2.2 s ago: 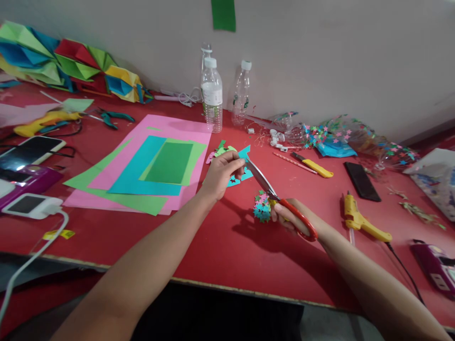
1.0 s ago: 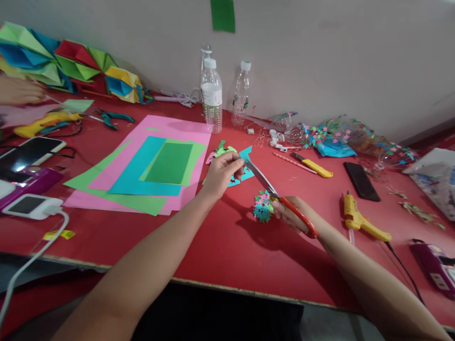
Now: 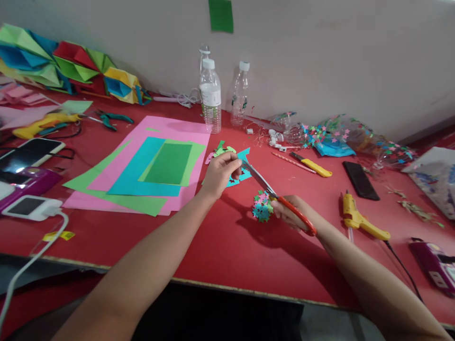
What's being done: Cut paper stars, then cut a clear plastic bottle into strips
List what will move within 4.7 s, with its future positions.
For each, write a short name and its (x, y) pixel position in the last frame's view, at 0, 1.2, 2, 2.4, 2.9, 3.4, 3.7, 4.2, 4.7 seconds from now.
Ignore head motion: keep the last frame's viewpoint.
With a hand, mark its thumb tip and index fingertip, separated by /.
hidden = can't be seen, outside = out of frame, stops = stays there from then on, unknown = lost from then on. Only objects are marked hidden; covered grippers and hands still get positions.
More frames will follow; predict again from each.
right hand: (265, 204)/(280, 217) (266, 199)/(270, 220) (264, 199)/(277, 218) (263, 203)/(276, 218) (266, 204)/(273, 219) (265, 202)/(274, 218) (266, 204)/(273, 219) (263, 202)/(275, 218) (264, 203)/(277, 218)

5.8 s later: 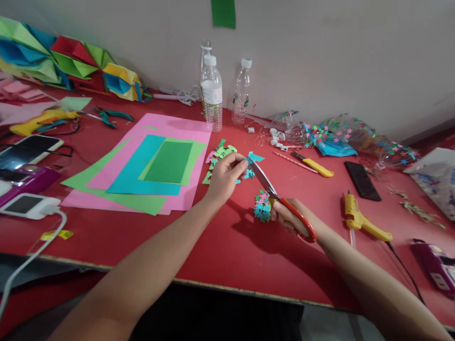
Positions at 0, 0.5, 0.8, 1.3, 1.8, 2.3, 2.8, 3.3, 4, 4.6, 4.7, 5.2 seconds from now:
red and yellow scissors: (277, 197) (276, 198) (275, 198) (274, 197) (285, 186) (296, 176) (299, 174) (290, 183) (303, 189) (305, 191) (304, 191) (292, 194)
small blue paper piece: (254, 159) (255, 159) (254, 160) (254, 159) (254, 168) (271, 196) (276, 185) (274, 193) (241, 165) hidden hidden hidden
pile of green and blue paper scraps: (222, 159) (222, 159) (222, 159) (222, 159) (222, 159) (222, 159) (222, 159) (222, 159) (222, 159) (236, 170) (237, 178) (221, 199)
left hand: (248, 162)/(247, 167) (248, 163)/(246, 170) (249, 163)/(249, 167) (249, 163)/(248, 168) (252, 167)/(250, 172) (269, 197)/(265, 202) (268, 188)/(264, 194) (272, 194)/(269, 189) (240, 169)/(239, 164) (245, 159)/(237, 146) (251, 170)/(242, 152) (237, 193)/(239, 173)
right hand: (270, 201)/(274, 220) (269, 200)/(273, 221) (268, 200)/(274, 220) (263, 202)/(276, 219) (273, 190)/(278, 206) (284, 180)/(284, 192) (284, 186)/(297, 199) (275, 193)/(289, 206) (290, 191)/(298, 200) (295, 193)/(300, 204) (294, 193)/(299, 204) (287, 199)/(294, 206)

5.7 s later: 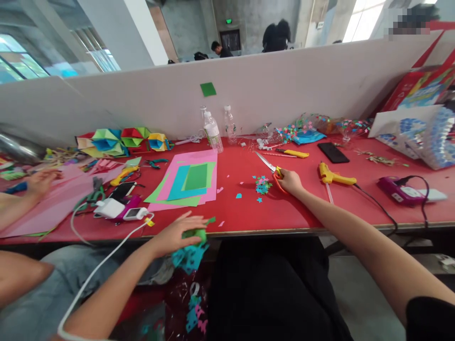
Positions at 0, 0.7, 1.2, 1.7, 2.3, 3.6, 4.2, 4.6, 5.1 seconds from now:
pile of green and blue paper scraps: (191, 252) (196, 302) (196, 302) (196, 302) hidden hidden hidden hidden hidden
pile of colorful paper stars: (262, 186) (262, 186) (262, 186) (262, 186) (268, 177) (261, 172) stops
clear plastic bottle with green label: (230, 125) (230, 125) (230, 125) (230, 125) (230, 125) (230, 125) (233, 128) (271, 142) (221, 158)
left hand: (202, 234)/(208, 221) (242, 201)/(248, 190) (225, 209)/(230, 210) (238, 241)/(250, 207) (272, 180)/(268, 166) (250, 166)/(251, 157) (252, 163)/(252, 157) (257, 154)/(248, 141) (235, 159)/(222, 150)
right hand: (274, 177)/(278, 179) (276, 176)/(279, 178) (274, 177)/(279, 178) (276, 176)/(281, 180) (282, 173)/(288, 178) (237, 142)/(239, 141) (229, 112)/(231, 105) (278, 132)/(284, 128) (277, 166)/(278, 164)

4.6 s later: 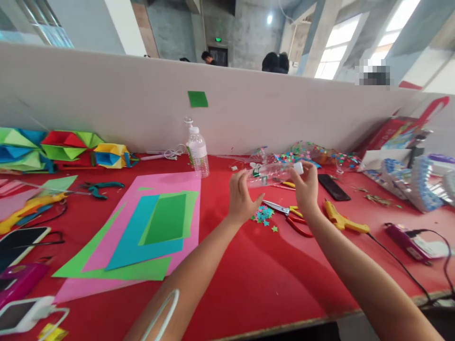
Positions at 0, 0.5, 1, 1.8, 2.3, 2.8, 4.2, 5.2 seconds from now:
clear plastic bottle with green label: (273, 174) (209, 193) (233, 209) (264, 217) (240, 200) (241, 200) (245, 193) (249, 194)
yellow utility knife: (288, 184) (288, 184) (284, 182) (285, 210) (280, 203) (265, 215) (262, 216) (264, 209)
left hand: (260, 193)/(250, 175) (232, 200)/(214, 185) (240, 214)/(236, 195) (256, 221)/(258, 201) (255, 215)/(245, 202) (253, 216)/(238, 196) (258, 219)/(239, 196) (259, 217)/(247, 202)
right hand: (290, 168)/(295, 163) (281, 206)/(281, 203) (285, 184)/(287, 180) (278, 204)/(282, 211) (276, 208)/(276, 204) (267, 220)/(262, 210) (266, 222)/(263, 211) (266, 213)/(264, 205)

